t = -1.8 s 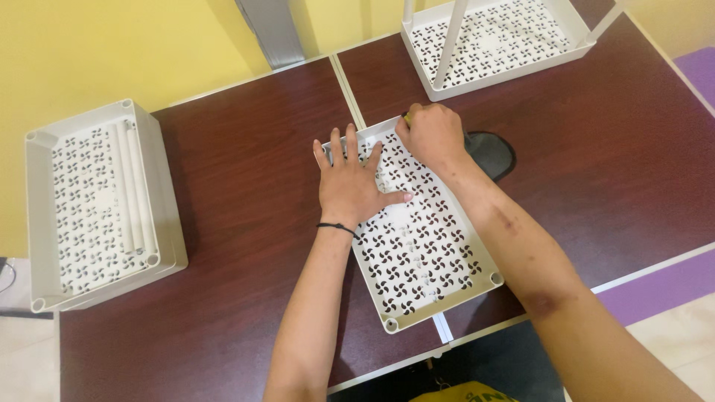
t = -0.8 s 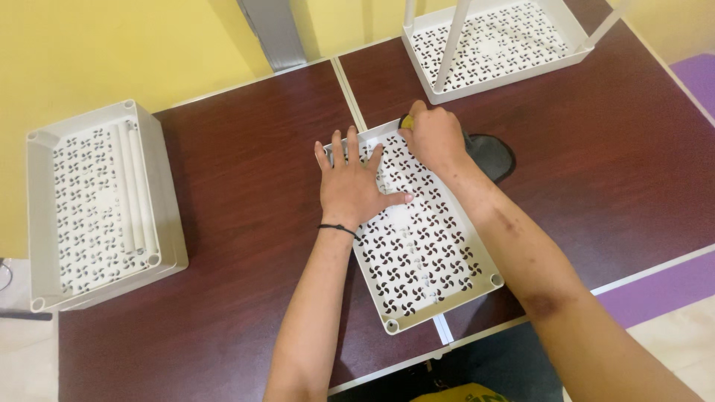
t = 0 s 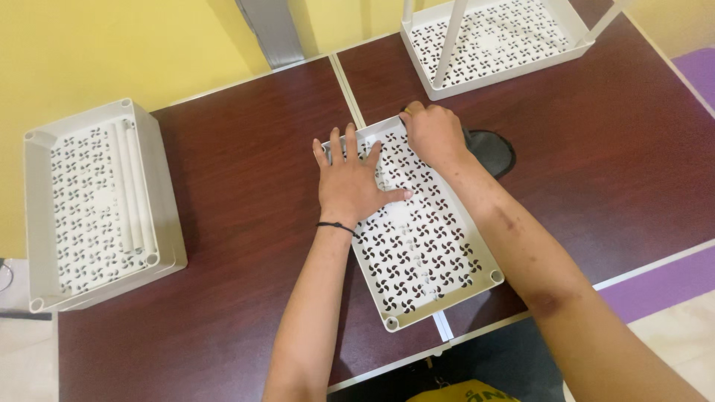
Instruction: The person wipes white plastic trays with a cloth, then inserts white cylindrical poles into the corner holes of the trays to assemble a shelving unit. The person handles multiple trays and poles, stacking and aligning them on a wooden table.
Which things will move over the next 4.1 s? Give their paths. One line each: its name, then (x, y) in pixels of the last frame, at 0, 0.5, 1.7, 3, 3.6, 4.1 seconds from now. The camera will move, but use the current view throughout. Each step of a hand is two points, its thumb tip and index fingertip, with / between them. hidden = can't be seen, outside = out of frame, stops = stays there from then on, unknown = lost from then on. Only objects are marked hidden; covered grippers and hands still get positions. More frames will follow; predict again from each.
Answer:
gray and yellow cloth: (475, 148) (475, 150) (481, 148) (389, 155) (419, 145) (417, 145)
left hand: (411, 198)/(375, 143) (411, 199)/(376, 143) (341, 166)/(329, 135) (354, 147)/(351, 137) (353, 148)/(351, 128) (351, 145)/(350, 135)
right hand: (402, 117)/(413, 118) (402, 124)/(411, 118) (403, 125)/(408, 121) (373, 117)/(372, 109) (364, 150)/(366, 133) (367, 147)/(358, 132)

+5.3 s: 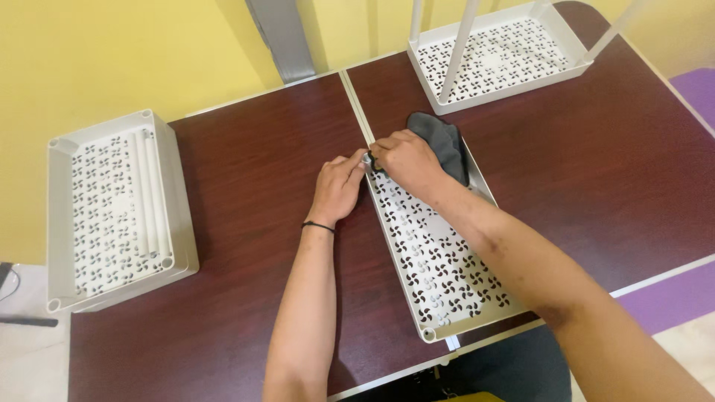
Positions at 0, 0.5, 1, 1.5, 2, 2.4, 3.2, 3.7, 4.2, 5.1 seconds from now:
white perforated plastic tray: (440, 232) (440, 225) (439, 223) (439, 224) (442, 221) (441, 219) (441, 219) (440, 217) (424, 211) (359, 224)
gray and yellow cloth: (436, 148) (435, 142) (435, 143) (433, 144) (432, 143) (431, 144) (435, 141) (435, 140) (438, 137) (398, 162)
left hand: (366, 163)/(368, 147) (382, 196)/(365, 151) (380, 193)/(364, 153) (384, 194)/(365, 153) (387, 186)/(341, 143) (391, 184)/(342, 141) (388, 211)/(357, 151) (386, 200)/(356, 152) (380, 212)/(357, 158) (323, 196)/(320, 188)
right hand: (381, 157)/(376, 147) (375, 162)/(368, 150) (375, 166)/(374, 147) (369, 152)/(370, 142) (366, 150)/(369, 146) (364, 148)/(374, 142) (364, 148)/(369, 141) (369, 168)/(362, 139) (368, 129)/(376, 124) (346, 197)/(334, 159)

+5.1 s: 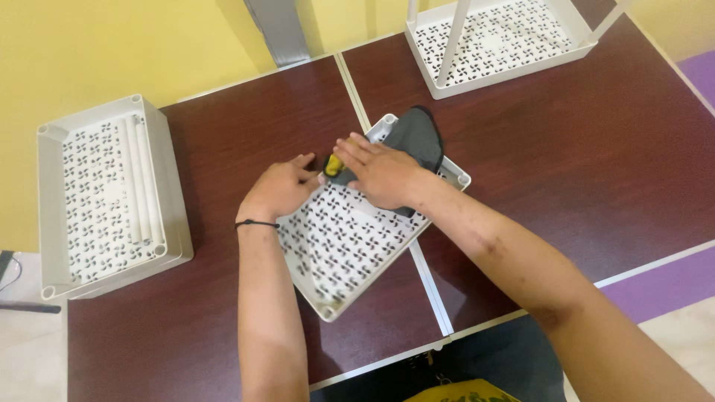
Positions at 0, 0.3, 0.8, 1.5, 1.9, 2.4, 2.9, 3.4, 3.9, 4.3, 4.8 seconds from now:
white perforated plastic tray: (364, 214) (391, 186) (402, 176) (401, 184) (406, 187) (406, 185) (406, 185) (408, 187) (411, 187) (399, 187) (425, 173)
gray and yellow cloth: (404, 151) (457, 149) (397, 142) (462, 149) (420, 153) (415, 154) (412, 154) (425, 155) (416, 156) (453, 157) (466, 158)
left hand: (328, 186)/(324, 177) (313, 165)/(286, 138) (313, 166)/(314, 143) (307, 151)/(316, 152) (318, 157)/(322, 153) (318, 155)/(322, 151) (315, 150)/(313, 140) (316, 150)/(319, 138) (318, 157)/(320, 142) (308, 157)/(311, 142) (321, 136)/(312, 109)
right hand: (351, 187)/(338, 148) (404, 151)/(407, 111) (330, 174)/(308, 140) (383, 155)/(394, 118) (332, 155)/(331, 142) (328, 157)/(338, 154) (332, 151)/(337, 150) (343, 146)/(340, 133) (342, 153)/(343, 150) (391, 145)/(380, 128) (383, 129)/(369, 117)

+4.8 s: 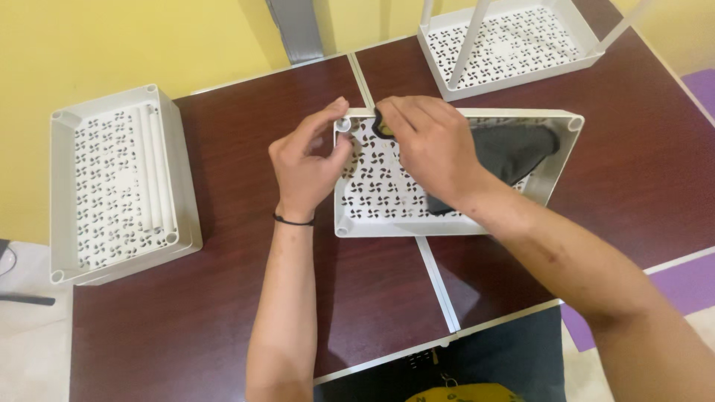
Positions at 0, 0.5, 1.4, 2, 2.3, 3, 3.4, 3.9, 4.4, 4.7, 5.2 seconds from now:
white perforated plastic tray: (445, 170) (456, 146) (467, 136) (478, 139) (487, 132) (515, 115) (523, 102) (479, 178) (473, 163) (458, 151) (434, 181)
gray and yellow cloth: (486, 155) (463, 171) (438, 169) (449, 170) (457, 167) (481, 147) (488, 133) (456, 206) (445, 189) (434, 180) (432, 198)
left hand: (343, 130)/(337, 103) (360, 147)/(347, 120) (361, 147)/(378, 116) (370, 156)/(390, 122) (375, 148)/(396, 115) (401, 126)/(428, 93) (403, 108)/(432, 74) (384, 186)/(402, 159) (379, 167)/(396, 138) (363, 164)/(377, 134) (352, 163)/(354, 147)
right hand: (404, 126)/(391, 113) (389, 144)/(371, 121) unknown

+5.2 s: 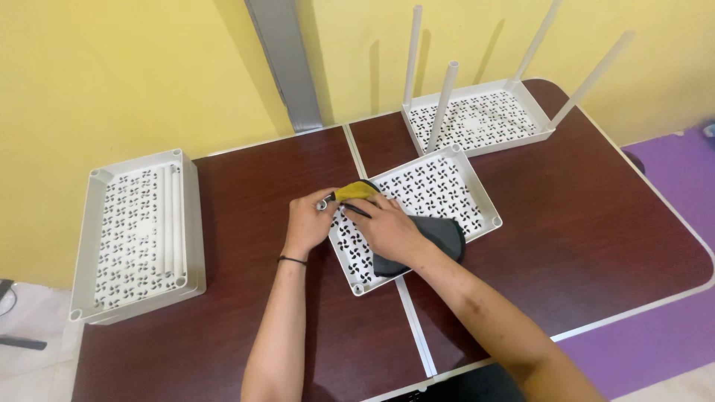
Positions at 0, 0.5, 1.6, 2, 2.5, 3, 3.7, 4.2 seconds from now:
white perforated plastic tray: (409, 217) (419, 224) (443, 207) (439, 202) (439, 202) (439, 202) (430, 197) (433, 198)
gray and yellow cloth: (408, 232) (407, 233) (424, 224) (420, 227) (412, 225) (414, 229) (425, 211) (426, 214)
left hand: (337, 200)/(339, 186) (342, 194)/(337, 177) (372, 255)/(351, 182) (373, 255)/(352, 185) (370, 255)/(349, 185) (369, 254)/(347, 185) (363, 221)/(349, 178) (368, 259)/(353, 188)
right hand: (366, 231)/(348, 213) (368, 237)/(347, 211) (370, 213)/(360, 195) (374, 219)/(362, 202) (368, 217)/(355, 200) (375, 230)/(357, 218) (416, 208)/(410, 207) (384, 233)/(372, 220)

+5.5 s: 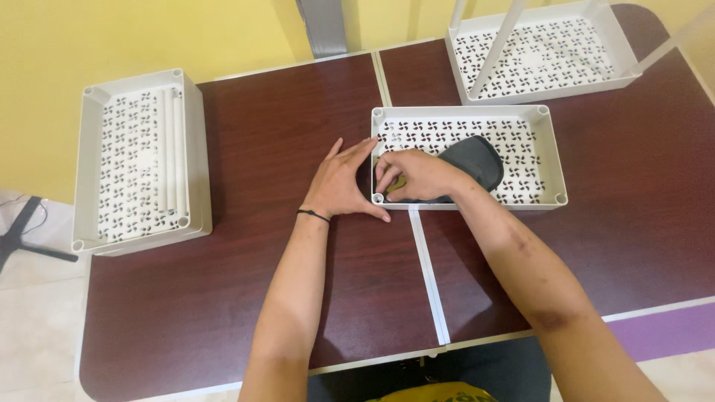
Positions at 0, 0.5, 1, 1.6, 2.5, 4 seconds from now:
white perforated plastic tray: (465, 159) (465, 159) (468, 163) (422, 191) (410, 207) (400, 199)
gray and yellow cloth: (456, 169) (456, 167) (452, 170) (433, 226) (407, 225) (402, 219)
left hand: (386, 223)/(376, 139) (385, 223)/(377, 140) (393, 208)/(383, 138) (337, 158)/(328, 134) (351, 137)/(346, 114) (363, 203)/(337, 132)
right hand: (391, 199)/(382, 178) (391, 199)/(381, 191) (403, 198)/(391, 192) (389, 225)/(376, 212) (390, 212)/(365, 207) (377, 201)/(354, 193)

